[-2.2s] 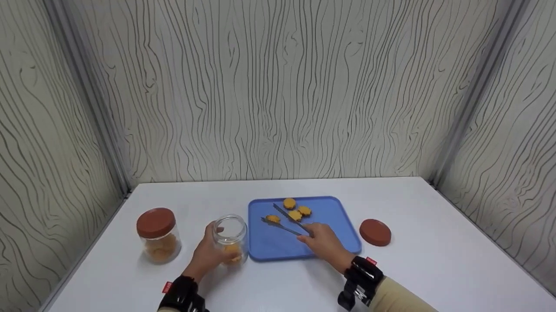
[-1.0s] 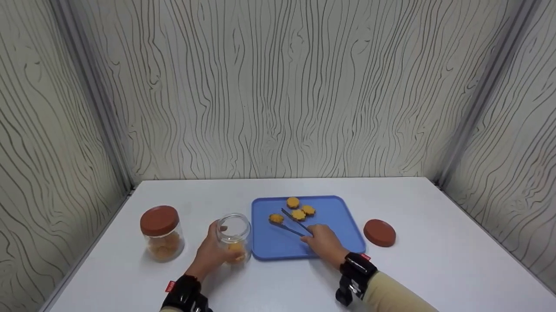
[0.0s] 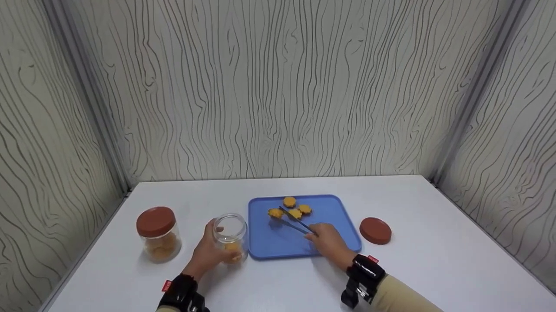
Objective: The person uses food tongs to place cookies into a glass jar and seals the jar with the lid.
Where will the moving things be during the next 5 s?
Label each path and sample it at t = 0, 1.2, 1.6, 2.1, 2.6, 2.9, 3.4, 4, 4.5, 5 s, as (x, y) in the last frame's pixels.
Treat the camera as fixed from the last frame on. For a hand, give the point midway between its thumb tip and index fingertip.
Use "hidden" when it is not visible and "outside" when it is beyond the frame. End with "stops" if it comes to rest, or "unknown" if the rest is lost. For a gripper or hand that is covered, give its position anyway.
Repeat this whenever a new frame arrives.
metal food tongs: (296, 223) (289, 219) (275, 225) (262, 230) (258, 234) (258, 235) (256, 235) (260, 229) (278, 228) (294, 226)
yellow flower-shaped cookie: (275, 213) (265, 205) (247, 211) (234, 219) (230, 223) (230, 224) (227, 224) hidden hidden hidden
right hand: (313, 245) (307, 238) (292, 241) (281, 246) (276, 250) (277, 250) (274, 251) (277, 248) (295, 247) (310, 247)

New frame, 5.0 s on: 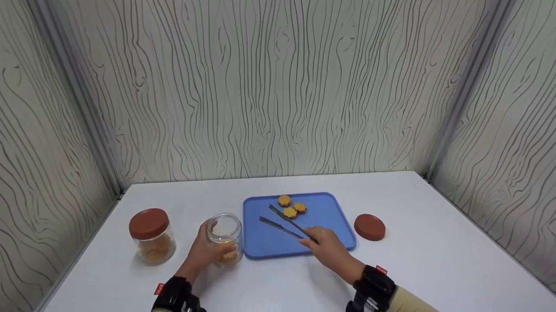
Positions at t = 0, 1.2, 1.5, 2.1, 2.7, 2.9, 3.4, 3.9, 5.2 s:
metal food tongs: (288, 224) (310, 219) (311, 218) (308, 219) (308, 219) (309, 219) (312, 217) (312, 217) (305, 215)
yellow flower-shaped cookie: (289, 212) (289, 212) (289, 212) (289, 212) (290, 211) (290, 210) (293, 206) (293, 206) (282, 200)
right hand: (305, 245) (326, 239) (325, 237) (321, 239) (321, 238) (322, 238) (326, 236) (328, 235) (322, 233)

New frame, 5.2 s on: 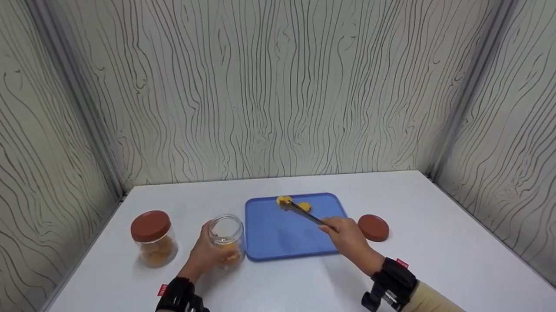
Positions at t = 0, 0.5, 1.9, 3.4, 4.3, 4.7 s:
metal food tongs: (308, 217) (303, 217) (283, 223) (253, 226) (266, 223) (279, 220)
yellow flower-shaped cookie: (283, 202) (277, 203) (255, 209) (226, 213) hidden hidden
right hand: (325, 234) (321, 236) (303, 240) (274, 242) (286, 240) (299, 239)

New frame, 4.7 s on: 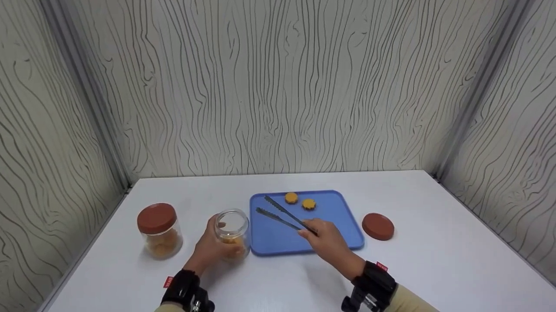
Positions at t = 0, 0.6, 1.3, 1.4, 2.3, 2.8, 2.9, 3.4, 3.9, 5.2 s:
metal food tongs: (285, 216) (302, 217) (313, 216) (314, 216) (326, 215) (325, 214) (325, 215) (324, 213) (327, 209) (322, 212)
right hand: (305, 235) (319, 235) (333, 236) (334, 236) (342, 237) (342, 236) (342, 235) (339, 233) (344, 230) (340, 234)

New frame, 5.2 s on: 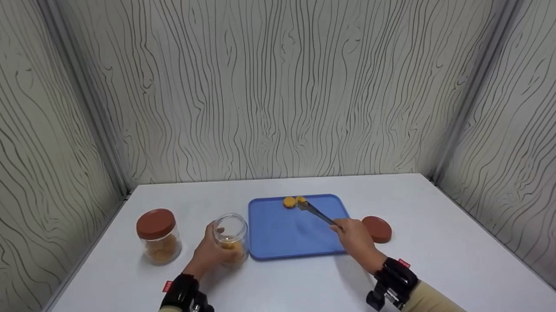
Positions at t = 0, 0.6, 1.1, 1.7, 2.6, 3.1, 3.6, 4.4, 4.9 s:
metal food tongs: (320, 216) (310, 216) (290, 219) (265, 224) (261, 222) (281, 219) (293, 216) (304, 215) (306, 213)
yellow flower-shaped cookie: (301, 201) (289, 201) (266, 203) (239, 210) hidden hidden hidden hidden hidden
right hand: (337, 237) (327, 237) (309, 237) (284, 240) (283, 240) (300, 236) (310, 235) (321, 235) (321, 230)

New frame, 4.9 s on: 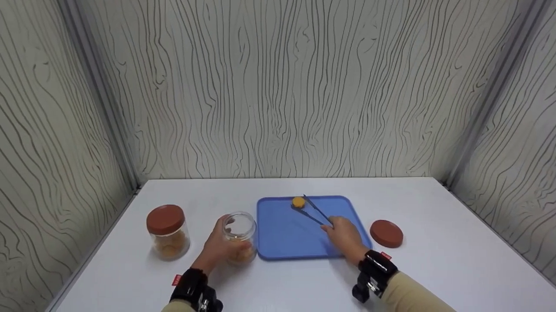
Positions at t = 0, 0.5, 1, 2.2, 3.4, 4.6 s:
metal food tongs: (315, 214) (314, 214) (314, 214) (320, 218) (324, 220) (290, 222)
round yellow cookie: (298, 202) (298, 202) (298, 202) (301, 203) (303, 204) (265, 205)
right hand: (330, 232) (329, 234) (329, 235) (334, 241) (339, 242) (308, 240)

